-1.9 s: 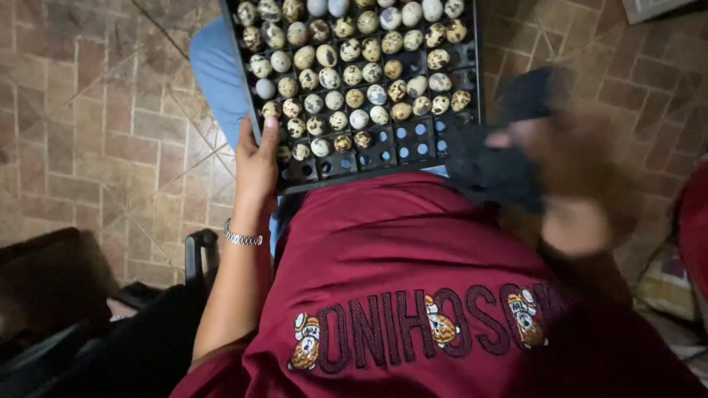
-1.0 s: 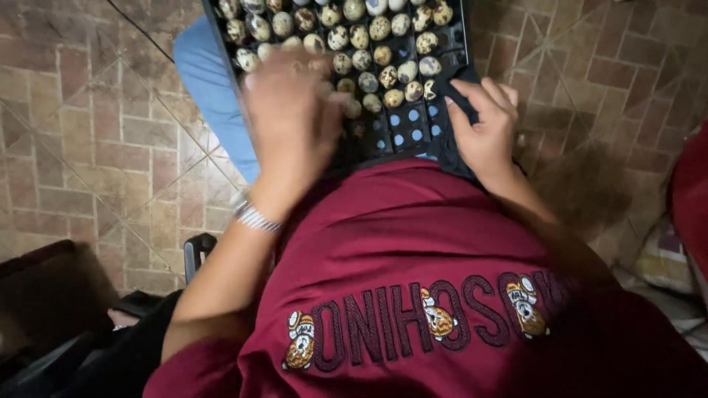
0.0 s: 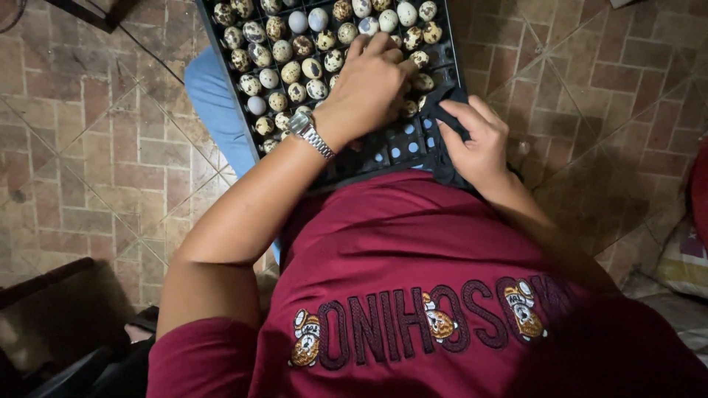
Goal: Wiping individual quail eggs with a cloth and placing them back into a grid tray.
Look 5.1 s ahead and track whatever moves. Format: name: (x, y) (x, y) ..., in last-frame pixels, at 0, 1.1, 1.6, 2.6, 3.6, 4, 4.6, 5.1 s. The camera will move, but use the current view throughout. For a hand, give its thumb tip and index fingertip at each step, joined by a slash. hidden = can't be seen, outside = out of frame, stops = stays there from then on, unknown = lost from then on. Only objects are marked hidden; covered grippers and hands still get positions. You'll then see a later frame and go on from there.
dark wiping cloth: (441, 127) (435, 122) (438, 124) (448, 117) (420, 111) (408, 107) (416, 102) (411, 101)
left hand: (401, 88)/(409, 76) (372, 63)/(385, 60) (386, 75)/(391, 74) (401, 106)/(411, 99) (405, 104)/(411, 90) (401, 104)/(395, 105) (399, 102)/(402, 91) (404, 107)/(402, 89)
right hand: (442, 115)/(441, 104) (432, 115)/(429, 103) (434, 116)/(432, 100) (453, 72)/(484, 37) (409, 115)/(415, 96) (397, 124)/(412, 97) (410, 110)/(414, 94) (403, 122)/(411, 101)

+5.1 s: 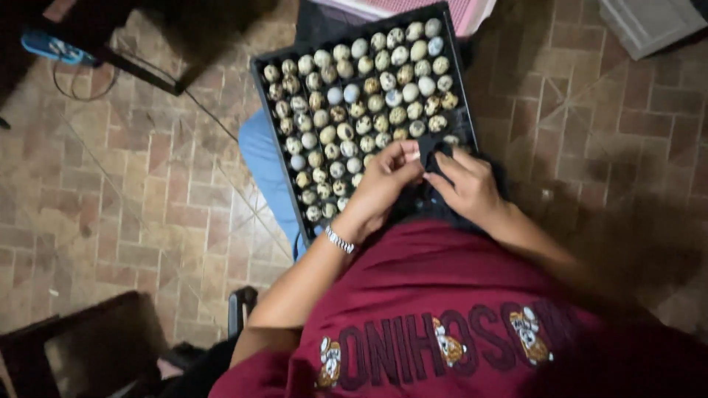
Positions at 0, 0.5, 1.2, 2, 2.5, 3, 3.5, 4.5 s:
dark wiping cloth: (435, 157) (438, 158) (435, 154) (440, 154) (441, 160) (433, 156) (435, 159) (444, 170)
right hand: (428, 175)/(435, 157) (425, 171)/(434, 150) (426, 169)/(431, 147) (430, 164)/(438, 147) (441, 161)/(440, 159) (426, 167)/(431, 154) (430, 168)/(434, 158) (443, 168)/(450, 169)

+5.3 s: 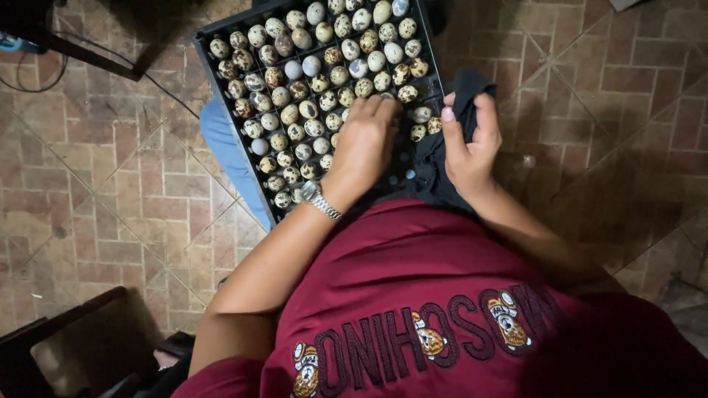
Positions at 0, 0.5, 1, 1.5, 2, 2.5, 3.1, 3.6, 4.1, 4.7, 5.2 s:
dark wiping cloth: (445, 149) (445, 147) (447, 149) (445, 149) (410, 116) (401, 122) (402, 107) (405, 109) (404, 124) (447, 151) (453, 152)
grayish speckled quail egg: (421, 114) (421, 114) (406, 110) (390, 107) (372, 103) (377, 116) (381, 106) (380, 109) (383, 105) (397, 100) (411, 92)
left hand: (393, 131)/(397, 113) (400, 130)/(398, 117) (431, 111)/(435, 104) (427, 103)/(431, 102) (371, 118)/(370, 91) (383, 126)/(385, 97) (378, 118)/(379, 95) (376, 118)/(378, 93) (380, 118)/(381, 91) (401, 108)/(396, 82) (414, 88)/(425, 78)
right hand: (448, 108)/(452, 98) (461, 102)/(462, 95) (462, 100)/(465, 93) (464, 92)/(463, 88) (418, 127)/(417, 128) (406, 133)/(402, 135) (401, 131)/(403, 125) (410, 128)/(405, 123) (407, 132)/(402, 138) (465, 103)/(461, 95) (471, 100)/(466, 97)

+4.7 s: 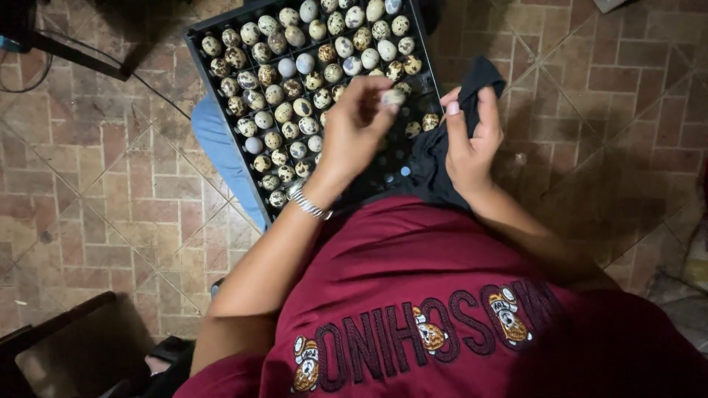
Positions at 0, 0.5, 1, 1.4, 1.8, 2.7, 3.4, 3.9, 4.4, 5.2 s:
dark wiping cloth: (442, 149) (449, 150) (449, 151) (445, 150) (447, 154) (401, 114) (397, 121) (410, 104) (389, 125) (437, 144)
grayish speckled quail egg: (393, 99) (407, 92) (419, 85) stops
cream brown-spotted quail egg: (413, 129) hidden hidden hidden hidden (374, 103) (370, 101) (388, 115) (379, 105) hidden
left hand: (397, 107)/(391, 81) (408, 88)/(419, 78) (412, 131)/(418, 121) (416, 126)/(418, 123) (416, 125)/(422, 121) (379, 108)/(371, 93) (379, 105)/(367, 87) (391, 116)/(390, 95) (376, 111)/(381, 88) (401, 135)/(405, 125)
right hand: (460, 102)/(456, 94) (466, 99)/(461, 96) (470, 92)/(465, 97) (464, 95)/(465, 93) (461, 96)/(465, 88) (398, 135)/(395, 125) (395, 147)/(391, 133) (403, 134)/(402, 114) (394, 146)/(387, 138) (446, 112)/(468, 81)

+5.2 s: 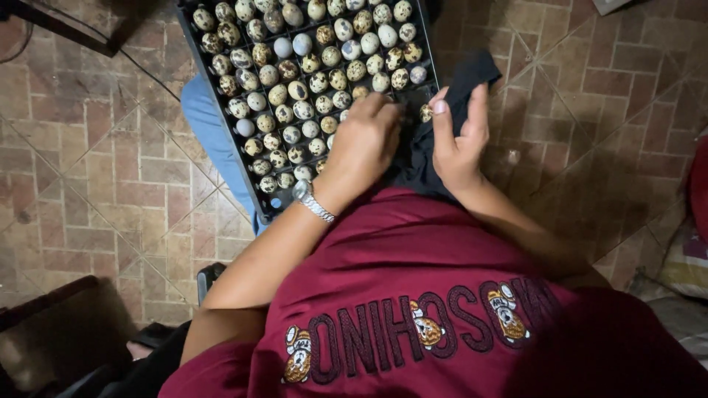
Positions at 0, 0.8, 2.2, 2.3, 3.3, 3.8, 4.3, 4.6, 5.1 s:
black grid tray of quail eggs: (314, 80) (314, 77) (279, 108) (278, 108) (275, 118) stops
dark wiping cloth: (434, 135) (428, 122) (359, 160) (354, 160) (360, 142) (369, 135) (361, 136) (358, 138) (362, 131)
brown-blotched quail egg: hidden hidden (321, 169) (321, 169) (321, 169) (351, 147) (339, 145) (318, 128) (329, 142)
left hand: (398, 124)/(401, 114) (368, 143)/(364, 138) (246, 155)/(263, 148) (247, 155)/(263, 151) (258, 159)/(205, 142) (344, 152)/(343, 130) (340, 152)/(334, 128) (317, 144)/(304, 122) (333, 156)/(319, 136)
right hand: (444, 103)/(468, 71) (425, 107)/(433, 91) (359, 170)/(350, 160) (353, 172)/(342, 161) (347, 158)/(348, 139) (356, 150)/(358, 135) (349, 156)/(355, 149) (353, 165)/(358, 154) (355, 161)/(364, 151)

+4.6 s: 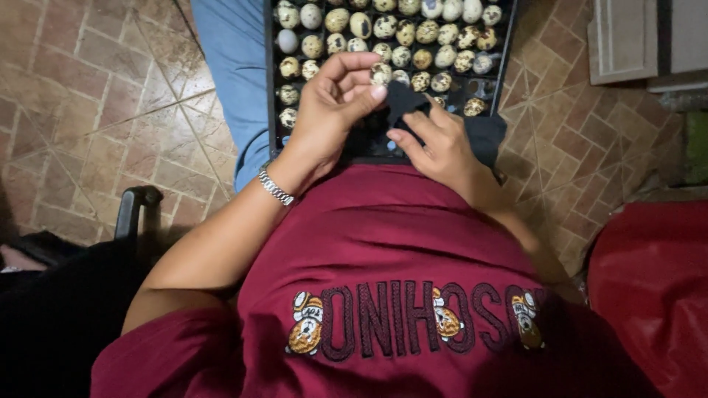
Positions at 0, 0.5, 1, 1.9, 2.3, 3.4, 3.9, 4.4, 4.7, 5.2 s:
dark wiping cloth: (412, 104) (418, 98) (412, 106) (445, 88) (445, 87) (440, 88) (406, 107) (418, 92) (418, 92) (422, 105)
brown-blotched quail egg: (381, 75) (389, 95) (385, 90) (377, 87) (377, 98) (376, 123) hidden hidden hidden hidden
cream dark-speckled quail egg: hidden hidden hidden hidden hidden hidden (372, 92) (392, 103) stops
left hand: (384, 92)/(376, 61) (394, 111)/(388, 84) (386, 104)/(391, 71) (377, 96)/(381, 68) (380, 130)/(386, 125) (357, 122)/(362, 118) (372, 105)/(379, 77) (394, 103)/(402, 78) (387, 104)/(393, 78) (390, 109)/(386, 79)
right hand: (394, 131)/(403, 121) (398, 127)/(410, 120) (397, 125)/(402, 123) (421, 104)/(438, 82) (423, 102)/(438, 79) (421, 99)/(431, 80) (405, 123)/(405, 124) (406, 113)/(409, 113) (405, 112)/(408, 109) (414, 121)/(416, 113)

